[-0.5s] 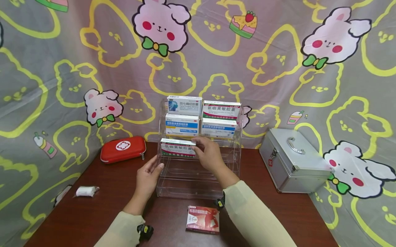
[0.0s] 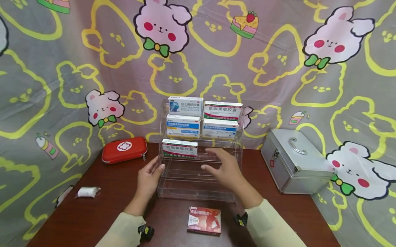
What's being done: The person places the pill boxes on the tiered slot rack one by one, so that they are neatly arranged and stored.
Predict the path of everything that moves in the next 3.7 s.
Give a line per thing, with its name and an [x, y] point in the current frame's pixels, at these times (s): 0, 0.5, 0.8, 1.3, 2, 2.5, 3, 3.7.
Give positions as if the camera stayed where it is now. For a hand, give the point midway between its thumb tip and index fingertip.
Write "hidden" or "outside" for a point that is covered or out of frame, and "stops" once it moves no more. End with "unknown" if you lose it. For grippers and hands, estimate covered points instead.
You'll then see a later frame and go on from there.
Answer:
red pill box: [204, 220] [204, 220] [204, 220] [204, 220] [209, 218] [221, 157] [217, 143] [215, 150]
right hand: [203, 160] [216, 218] [216, 222] [213, 222] [219, 210] [234, 154] [231, 140] [226, 146]

